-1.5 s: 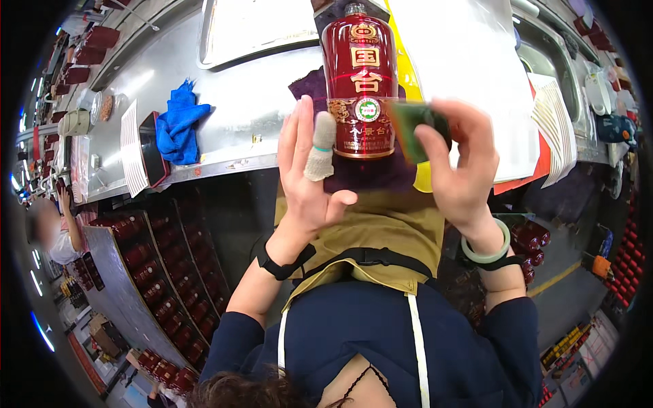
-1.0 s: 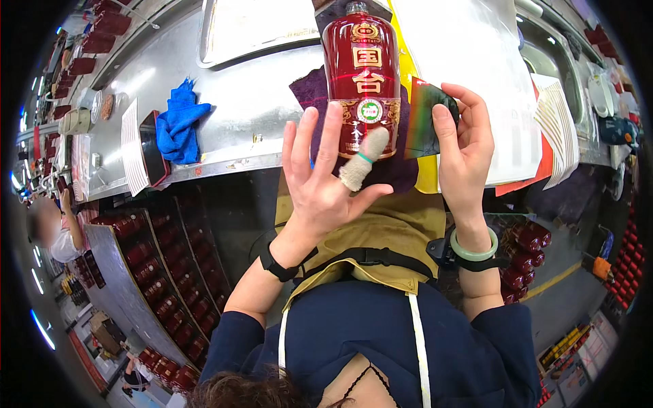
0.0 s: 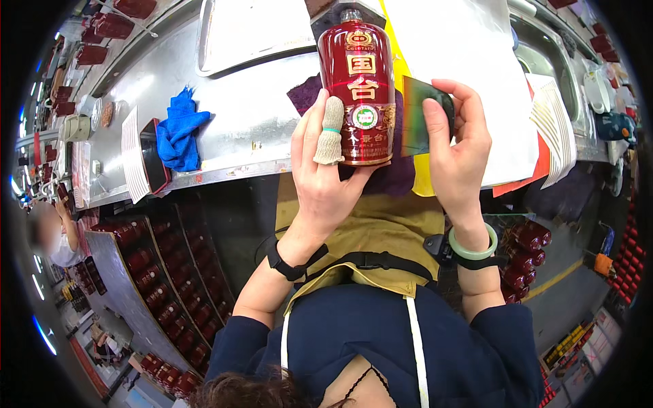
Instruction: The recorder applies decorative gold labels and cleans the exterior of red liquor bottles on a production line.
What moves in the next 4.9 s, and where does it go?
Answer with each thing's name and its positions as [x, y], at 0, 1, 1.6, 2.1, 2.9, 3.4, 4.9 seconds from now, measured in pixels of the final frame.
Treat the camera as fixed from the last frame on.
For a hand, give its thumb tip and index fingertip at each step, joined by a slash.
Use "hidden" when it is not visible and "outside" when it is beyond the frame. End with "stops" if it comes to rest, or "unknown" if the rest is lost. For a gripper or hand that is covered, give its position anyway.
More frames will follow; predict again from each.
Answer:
dark green scraper card: [424, 116] [402, 132] [429, 116] [430, 93] [376, 154] [356, 179] hidden
left hand: [367, 156]/[335, 100] [353, 153]/[325, 96] [362, 143]/[389, 103] [353, 154]/[322, 95] [352, 157]/[321, 98] [360, 152]/[332, 101] [361, 154]/[317, 99]
right hand: [422, 104]/[426, 90] [410, 112]/[415, 101] [436, 101]/[438, 93] [431, 104]/[435, 84] [395, 163]/[384, 151] [381, 199]/[364, 186] [388, 62]/[387, 44]

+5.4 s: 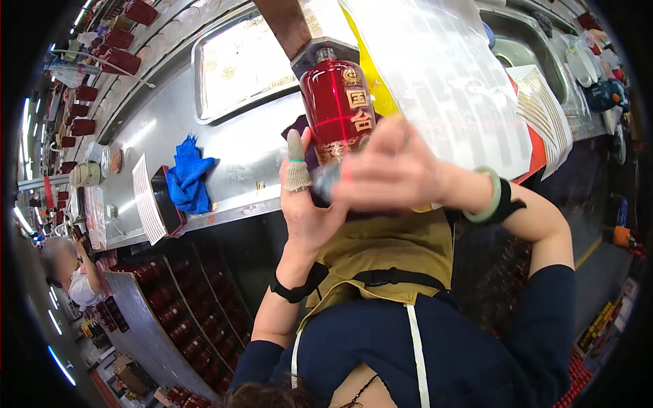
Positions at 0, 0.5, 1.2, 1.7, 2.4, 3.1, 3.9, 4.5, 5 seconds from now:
dark green scraper card: [326, 182] [342, 225] [364, 231] [389, 174] [364, 190] [337, 208] [346, 193] [412, 119] [401, 138]
left hand: [349, 181]/[297, 134] [349, 187]/[300, 134] [345, 188]/[341, 172] [354, 187]/[350, 162] [356, 186]/[308, 144] [358, 183]/[311, 137] [359, 181]/[328, 140] [366, 183]/[356, 134] [349, 185]/[314, 135]
right hand: [359, 187]/[345, 189] [360, 184]/[349, 186] [389, 220]/[378, 218] [391, 160]/[397, 141] [364, 205]/[341, 194] [371, 211]/[352, 211] [378, 206]/[360, 197] [409, 108]/[416, 86] [400, 122]/[406, 111]

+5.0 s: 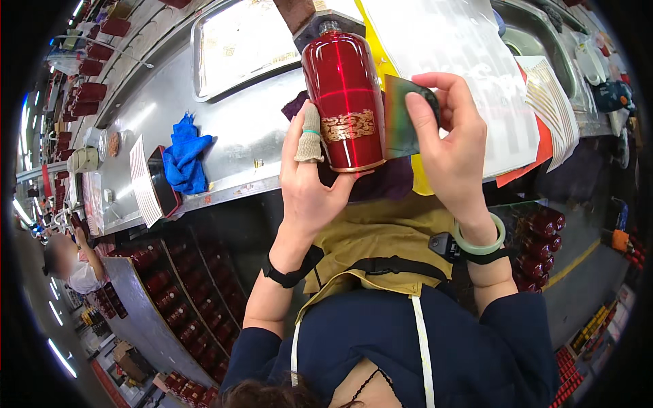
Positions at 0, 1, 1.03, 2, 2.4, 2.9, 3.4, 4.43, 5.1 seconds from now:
dark green scraper card: [409, 115] [448, 110] [448, 110] [424, 110] [412, 110] hidden hidden [401, 81] [409, 95]
square gold label: hidden hidden hidden [233, 64] [330, 79] [350, 96] stops
left hand: [352, 164]/[317, 109] [366, 176]/[330, 124] [345, 154]/[307, 106] [238, 67]/[238, 50] [331, 124]/[319, 85] [354, 107]/[309, 64] [351, 99]/[308, 54] [338, 96]/[314, 67] [304, 87]/[311, 66]
right hand: [408, 99]/[414, 88] [463, 98]/[466, 85] [465, 98]/[466, 85] [359, 170]/[382, 81] [365, 183]/[388, 61] [373, 174]/[385, 82] [354, 80]/[368, 45] [353, 84]/[368, 48] [372, 69]/[370, 46]

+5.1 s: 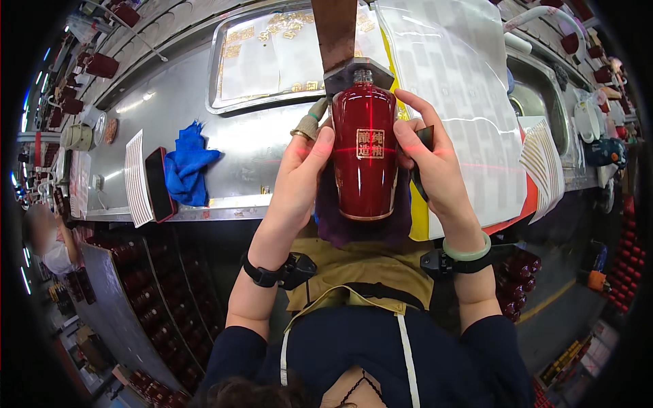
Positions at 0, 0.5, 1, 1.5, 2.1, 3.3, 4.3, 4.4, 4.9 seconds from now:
dark green scraper card: [421, 153] [418, 144] [418, 142] [420, 147] [418, 145] [392, 190] stops
left hand: [328, 129]/[334, 105] [360, 141]/[336, 100] [358, 137]/[335, 100] [328, 125]/[336, 107] [358, 140]/[338, 105] [360, 144]/[338, 107] [357, 140]/[340, 106] [355, 139]/[339, 106] [321, 138]/[311, 112]
right hand: [395, 125]/[394, 97] [379, 131]/[391, 98] [378, 132]/[391, 98] [388, 126]/[394, 97] [378, 136]/[392, 100] [390, 169]/[390, 154] [389, 171]/[392, 157] [389, 171]/[391, 157] [388, 166]/[392, 153]

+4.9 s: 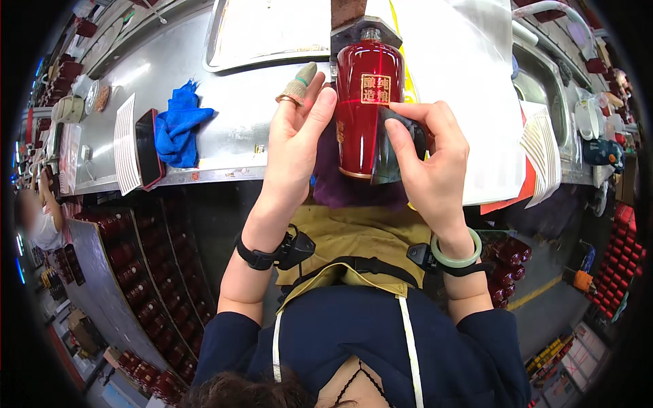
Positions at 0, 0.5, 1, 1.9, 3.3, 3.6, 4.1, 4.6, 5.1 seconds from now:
dark green scraper card: [396, 147] [445, 122] [423, 112] [399, 148] [417, 97] [420, 95] [423, 52] [356, 34] [405, 51]
left hand: [325, 91]/[315, 69] [309, 95]/[305, 77] [360, 93]/[347, 68] [366, 96]/[347, 67] [364, 96]/[342, 66] [370, 100]/[342, 65] [373, 98]/[345, 65] [242, 115]/[285, 82] [265, 97]/[308, 78]
right hand: [393, 125]/[398, 112] [452, 105]/[445, 92] [426, 91]/[414, 81] [401, 132]/[400, 115] [389, 91]/[399, 93] [386, 87]/[402, 98] [422, 61]/[407, 21] [381, 64]/[381, 56] [379, 132]/[366, 125]

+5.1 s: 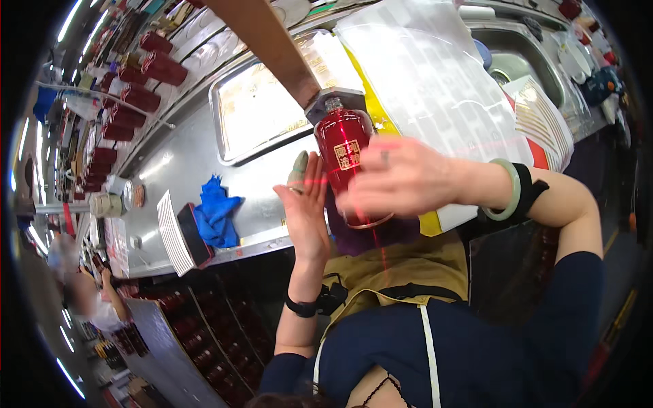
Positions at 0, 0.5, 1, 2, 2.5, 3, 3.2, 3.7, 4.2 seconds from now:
red liquor bottle: [350, 163] [351, 165] [349, 165] [344, 158] [417, 216] [540, 279] [527, 305] [529, 317] [540, 310]
dark green scraper card: [357, 109] [400, 107] [358, 213] [321, 64] [413, 105] hidden hidden hidden hidden
left hand: [269, 184]/[302, 153] [344, 152]/[323, 127] [319, 180]/[308, 148] [281, 165]/[305, 148] [355, 207]/[341, 154] [516, 242]/[532, 178] [508, 242]/[518, 196] [489, 240]/[502, 205] [481, 250]/[494, 214]
right hand: [364, 186]/[349, 185] [399, 103]/[393, 83] [369, 210]/[343, 201] [329, 72]/[326, 57] [395, 131]/[405, 108] [543, 287]/[542, 284] [530, 314]/[531, 312] [535, 324]/[534, 324] [554, 312]/[552, 313]

